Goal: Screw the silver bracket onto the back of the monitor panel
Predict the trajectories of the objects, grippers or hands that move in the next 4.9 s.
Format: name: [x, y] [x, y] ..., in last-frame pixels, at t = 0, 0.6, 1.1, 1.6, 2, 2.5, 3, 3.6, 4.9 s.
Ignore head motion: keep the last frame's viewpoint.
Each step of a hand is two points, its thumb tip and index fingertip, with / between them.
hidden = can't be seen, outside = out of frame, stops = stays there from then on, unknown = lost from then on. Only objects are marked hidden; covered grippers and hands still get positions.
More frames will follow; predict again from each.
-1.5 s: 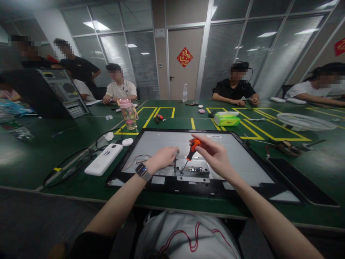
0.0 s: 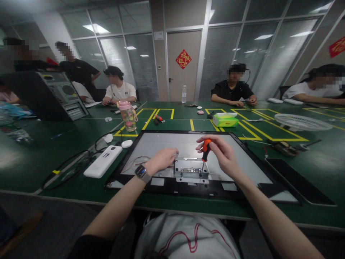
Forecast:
left hand: [174, 156]/[179, 154] [174, 156]/[178, 155] [174, 156]/[178, 155] [174, 156]/[178, 155] [174, 156]/[178, 154] [174, 156]/[179, 154] [174, 156]/[179, 154] [174, 156]/[178, 155] [181, 175]/[181, 177]
right hand: [209, 143]/[202, 141] [212, 140]/[207, 143] [212, 142]/[206, 144] [212, 143]/[203, 142] [210, 141]/[204, 139] [213, 143]/[210, 145] [213, 143]/[206, 143] stops

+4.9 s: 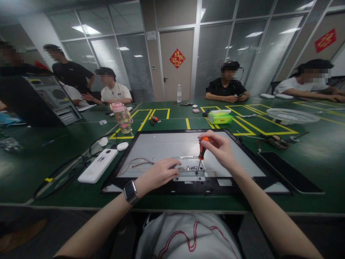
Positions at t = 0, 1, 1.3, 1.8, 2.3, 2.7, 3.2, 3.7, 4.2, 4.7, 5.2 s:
left hand: [177, 174]/[178, 176] [177, 174]/[178, 178] [177, 174]/[177, 178] [178, 156]/[180, 155] stops
right hand: [201, 141]/[199, 140] [203, 142]/[196, 138] [201, 143]/[196, 139] [203, 141]/[196, 139] [202, 140]/[196, 139] [204, 141]/[200, 140] [207, 139]/[201, 140] [206, 139]/[202, 141] [208, 139]/[203, 141] [202, 144]/[200, 141] [207, 140]/[201, 140]

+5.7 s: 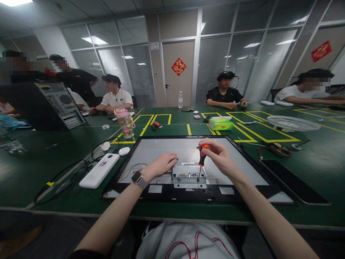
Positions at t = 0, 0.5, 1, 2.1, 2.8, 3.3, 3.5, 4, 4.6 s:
right hand: [203, 149]/[199, 145] [208, 147]/[204, 148] [204, 147]/[198, 144] [208, 147]/[201, 147] [207, 147]/[199, 145] [206, 147]/[197, 143] [202, 150]/[199, 147] [205, 146]/[198, 142] [204, 151]/[205, 150]

